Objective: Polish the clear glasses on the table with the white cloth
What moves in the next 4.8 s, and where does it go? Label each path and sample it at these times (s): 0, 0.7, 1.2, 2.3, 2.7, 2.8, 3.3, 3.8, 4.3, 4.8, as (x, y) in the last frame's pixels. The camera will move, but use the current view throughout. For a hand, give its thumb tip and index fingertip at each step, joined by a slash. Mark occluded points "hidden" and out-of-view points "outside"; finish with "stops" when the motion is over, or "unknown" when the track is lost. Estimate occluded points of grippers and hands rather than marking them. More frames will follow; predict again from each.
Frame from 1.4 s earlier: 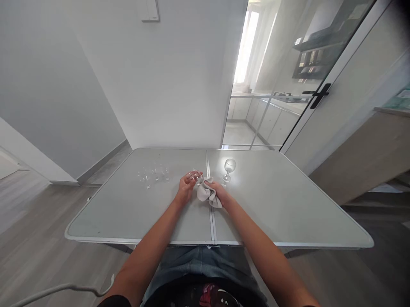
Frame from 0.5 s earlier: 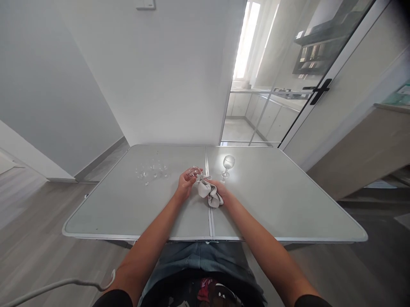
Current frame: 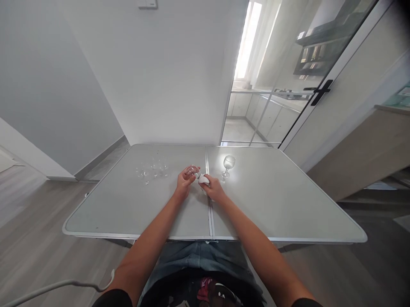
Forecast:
white cloth: (204, 181) (204, 180) (209, 182) (202, 180) (203, 182) (201, 185) (204, 186) (204, 192) (207, 191) (208, 190)
left hand: (195, 177)/(196, 168) (196, 177)/(196, 167) (197, 180)/(193, 166) (196, 177)/(188, 165) (195, 177)/(187, 164) (193, 175)/(185, 164) (190, 175)/(184, 164) (191, 175)/(185, 164) (187, 172)/(183, 163) (187, 172)/(184, 163)
right hand: (201, 184)/(203, 184) (202, 183)/(203, 183) (214, 170)/(211, 170) (207, 177)/(207, 174) (207, 177)/(206, 173) (205, 180)/(203, 177) (208, 178)/(207, 180) (208, 185)/(206, 185) (206, 182)/(206, 184) (207, 180)/(207, 183)

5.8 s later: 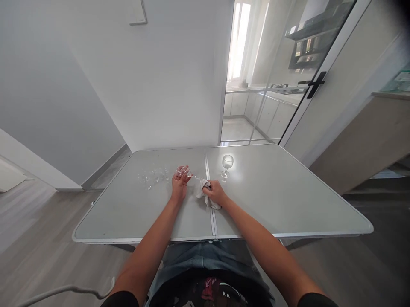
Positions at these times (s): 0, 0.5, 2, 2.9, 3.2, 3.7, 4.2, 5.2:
white cloth: (206, 193) (207, 192) (215, 197) (212, 196) (238, 181) (242, 187) stops
clear wine glass: (186, 174) (185, 174) (186, 175) (202, 175) (251, 161) (241, 168) (236, 170) (233, 170)
left hand: (185, 174)/(182, 167) (186, 174)/(182, 168) (176, 173)/(181, 166) (198, 185)/(199, 169) (194, 175)/(198, 180) (196, 175)/(198, 180) (197, 175)/(199, 180) (170, 177)/(163, 178)
right hand: (205, 188)/(208, 190) (206, 185)/(209, 188) (210, 186)/(211, 183) (202, 184)/(202, 185) (241, 164)/(239, 167) (239, 171)/(238, 172) (235, 172)/(235, 172) (236, 174)/(242, 172)

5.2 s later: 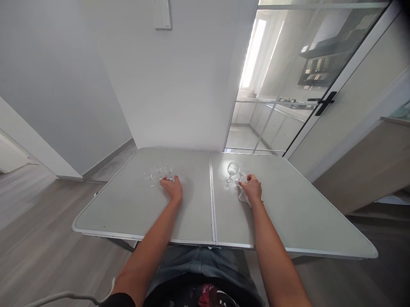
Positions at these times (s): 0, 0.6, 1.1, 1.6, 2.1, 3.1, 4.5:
white cloth: (243, 196) (246, 199) (249, 189) (227, 191) (237, 209) (231, 200) (222, 190)
clear wine glass: (168, 174) (170, 173) (192, 172) (195, 172) (197, 173) (198, 174) (216, 189)
left hand: (175, 176)/(168, 176) (177, 173)/(176, 174) (195, 175)/(193, 176) (198, 177)/(196, 177) (199, 177)/(197, 178) (200, 178)/(198, 178) (213, 192)/(213, 183)
right hand: (240, 182)/(247, 181) (242, 185)/(249, 184) (258, 187)/(260, 181) (234, 189)/(241, 197) (247, 179)/(244, 189) (235, 202)/(233, 188) (229, 194)/(228, 187)

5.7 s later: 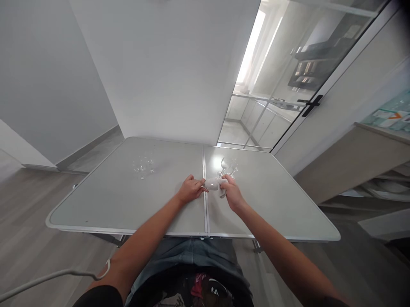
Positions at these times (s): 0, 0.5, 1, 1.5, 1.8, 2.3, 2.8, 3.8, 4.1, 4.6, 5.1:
white cloth: (219, 186) (215, 184) (214, 183) (220, 186) (217, 183) (216, 184) (217, 186) (213, 182) (216, 179) (214, 173) (214, 177)
clear wine glass: (211, 185) (211, 185) (210, 184) (211, 185) (211, 185) (210, 185) (209, 185) (208, 182) (208, 178) stops
left hand: (207, 189)/(206, 182) (207, 189)/(206, 185) (206, 188)/(204, 183) (207, 190)/(206, 184) (207, 189)/(206, 183) (206, 188)/(204, 185) (207, 189)/(205, 184) (206, 187)/(203, 186) stops

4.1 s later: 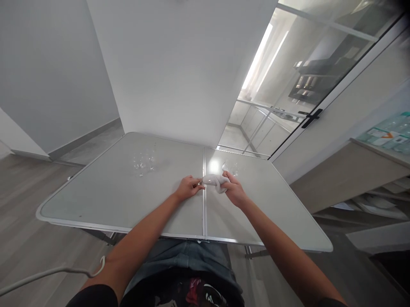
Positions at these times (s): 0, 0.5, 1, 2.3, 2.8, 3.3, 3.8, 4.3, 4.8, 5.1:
white cloth: (218, 182) (216, 176) (216, 180) (208, 174) (208, 173) (200, 173) (211, 175) (208, 170) (199, 174) (210, 177)
clear wine glass: (209, 181) (208, 177) (209, 180) (207, 177) (204, 174) (201, 178) (207, 177) (202, 173) (206, 177) (208, 179)
left hand: (206, 187)/(202, 187) (204, 184)/(202, 183) (205, 186)/(202, 185) (204, 182)/(201, 190) (201, 178)/(197, 186) (198, 184)/(196, 188) (204, 185)/(199, 189) (200, 177)/(196, 183) (201, 185)/(198, 189) (205, 188)/(201, 191)
right hand: (223, 187)/(227, 183) (224, 187)/(223, 185) (226, 190)/(221, 188) (216, 172)/(210, 170) (210, 175)/(205, 171) (198, 182)/(193, 176) (217, 166)/(213, 169) (207, 177)/(205, 167) (198, 173)/(201, 179) (210, 172)/(214, 176)

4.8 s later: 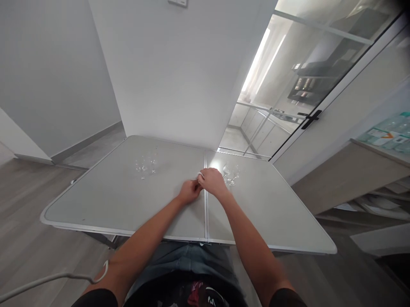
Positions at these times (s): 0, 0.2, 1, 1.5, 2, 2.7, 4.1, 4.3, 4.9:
white cloth: (201, 177) (211, 179) (195, 171) (206, 171) (207, 171) (207, 170) (203, 181) (200, 184) (200, 182)
clear wine glass: (208, 180) (209, 182) (206, 178) (204, 175) (200, 173) (205, 174) (196, 176) stops
left hand: (203, 187)/(200, 191) (207, 191)/(203, 194) (195, 183)/(195, 184) (203, 184)/(197, 190) (197, 180)/(197, 184) (202, 181)/(197, 188) (200, 180)/(194, 169) (197, 179)/(195, 169) (195, 179)/(195, 168)
right hand: (200, 176)/(203, 182) (212, 175)/(215, 178) (195, 182)/(190, 172) (210, 165)/(210, 171) unknown

